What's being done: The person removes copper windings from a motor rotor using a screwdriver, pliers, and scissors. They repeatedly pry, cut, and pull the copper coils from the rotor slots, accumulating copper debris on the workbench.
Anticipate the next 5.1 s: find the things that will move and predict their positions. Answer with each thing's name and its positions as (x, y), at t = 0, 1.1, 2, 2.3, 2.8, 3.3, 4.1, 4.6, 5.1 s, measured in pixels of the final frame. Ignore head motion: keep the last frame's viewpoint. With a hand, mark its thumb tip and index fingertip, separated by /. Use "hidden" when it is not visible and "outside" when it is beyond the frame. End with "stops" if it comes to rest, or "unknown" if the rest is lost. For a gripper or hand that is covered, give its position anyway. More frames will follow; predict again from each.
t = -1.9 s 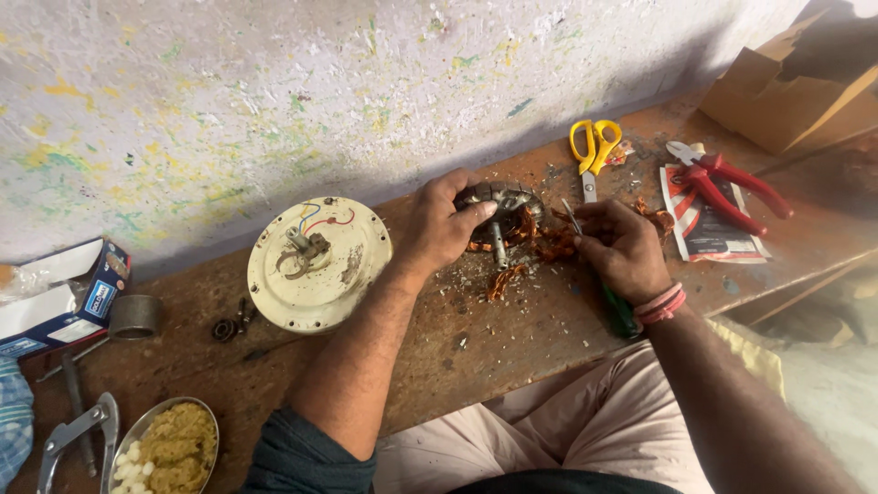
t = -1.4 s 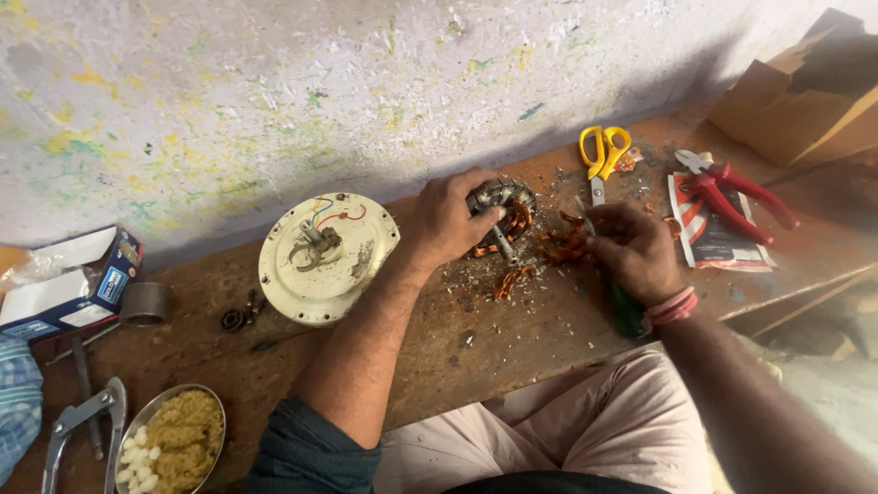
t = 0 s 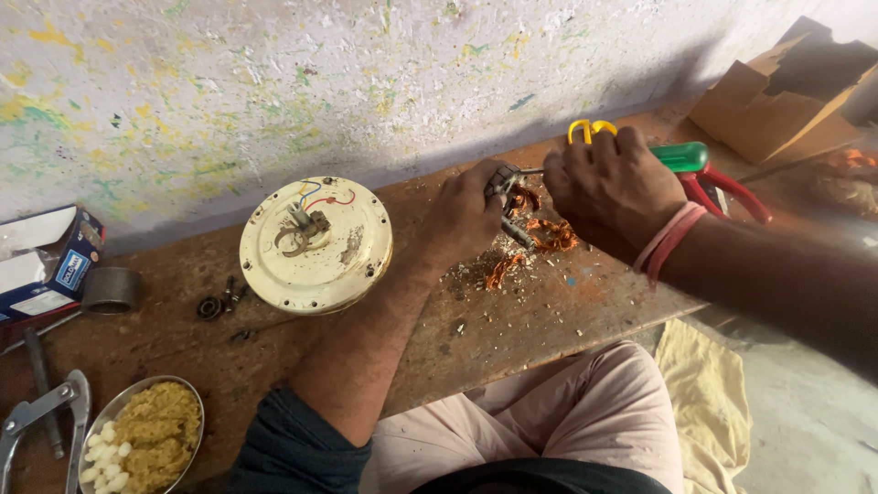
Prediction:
metal motor rotor with shaft and copper windings: (503, 203) (501, 201) (510, 206) (510, 206) (519, 219) (498, 203) stops
green-handled screwdriver: (631, 162) (638, 175) (644, 139) (614, 179) (617, 164) (631, 225) (623, 227) stops
left hand: (500, 196)/(507, 176) (499, 198)/(506, 177) (504, 196)/(513, 174) (506, 190)/(510, 180) (514, 207)/(531, 188) (497, 197)/(496, 180) (502, 191)/(503, 178) (510, 181)/(502, 173) (511, 183)/(510, 185)
right hand: (568, 188)/(575, 154) (571, 185)/(577, 191) (564, 166)/(548, 169) (542, 200)/(565, 181) (577, 180)/(571, 195) (618, 214)/(609, 190) (516, 202)/(526, 196) (519, 193)/(530, 200) (582, 197)/(588, 179)

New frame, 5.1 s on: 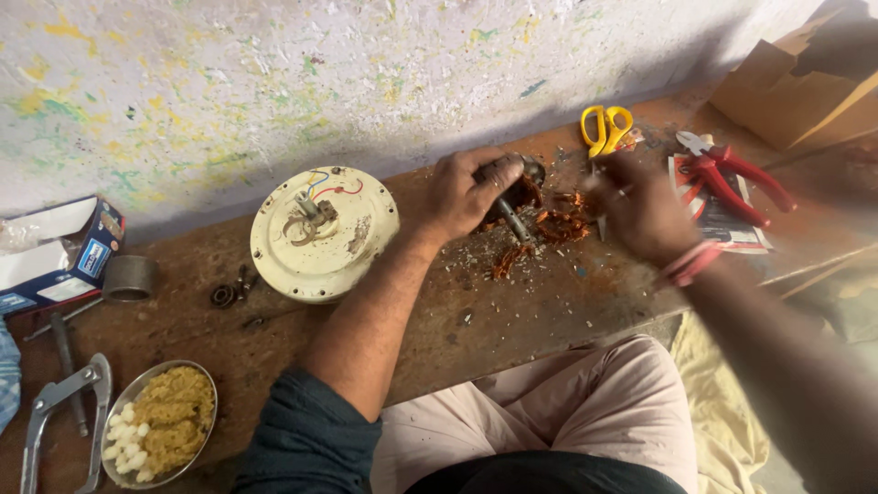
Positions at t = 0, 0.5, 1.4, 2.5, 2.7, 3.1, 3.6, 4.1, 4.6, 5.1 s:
metal motor rotor with shaft and copper windings: (503, 193) (501, 199) (496, 197) (496, 200) (496, 200) (497, 203) (508, 210) (509, 210) (499, 201) (506, 204)
red-handled cutting pliers: (730, 176) (713, 177) (610, 190) (610, 184) (615, 187) (616, 195) (620, 191) (608, 207) (610, 199) (623, 205)
left hand: (516, 173)/(517, 176) (497, 156)/(485, 191) (500, 162)/(509, 184) (512, 168)/(515, 192) (519, 173)/(521, 188) (520, 173)/(520, 192) (536, 183)/(533, 198) (540, 188)/(528, 207) (520, 174)/(509, 197) (531, 181)/(522, 202)
right hand: (590, 187)/(597, 169) (696, 197)/(691, 171) (628, 217)/(607, 201) (640, 207)/(620, 202) (641, 208)/(618, 197) (648, 212)/(637, 207) (612, 211)/(608, 209) (607, 240)/(598, 229) (619, 207)/(590, 184) (605, 224)/(610, 220)

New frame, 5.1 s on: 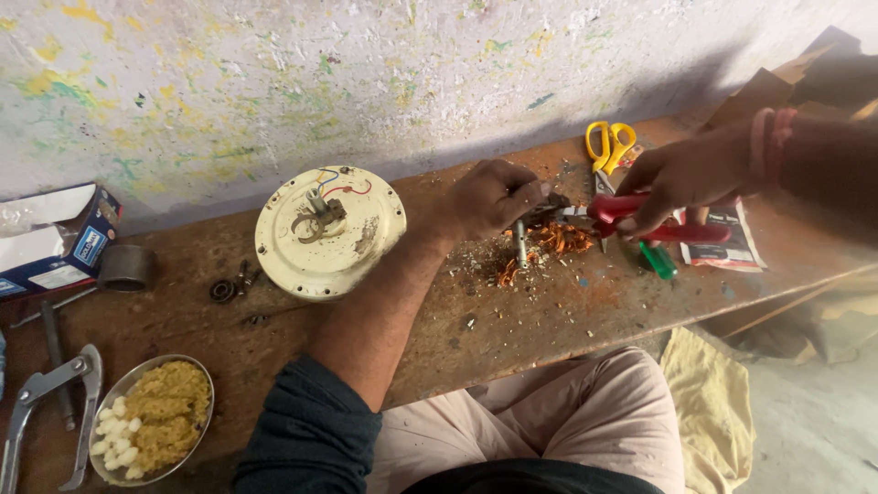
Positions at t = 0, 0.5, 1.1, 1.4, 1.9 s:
metal motor rotor with shaft and copper windings: (521, 210) (514, 201) (510, 196) (512, 197) (510, 189)
red-handled cutting pliers: (638, 217) (617, 209) (693, 183) (725, 180) (740, 200)
left hand: (549, 188)/(536, 209) (523, 167)/(507, 199) (510, 152)/(500, 183) (513, 155)/(494, 186) (515, 186)/(507, 182)
right hand: (618, 234)/(621, 231) (616, 226)/(586, 193) (692, 230)/(673, 190) (695, 208)/(695, 182) (659, 238)/(674, 214)

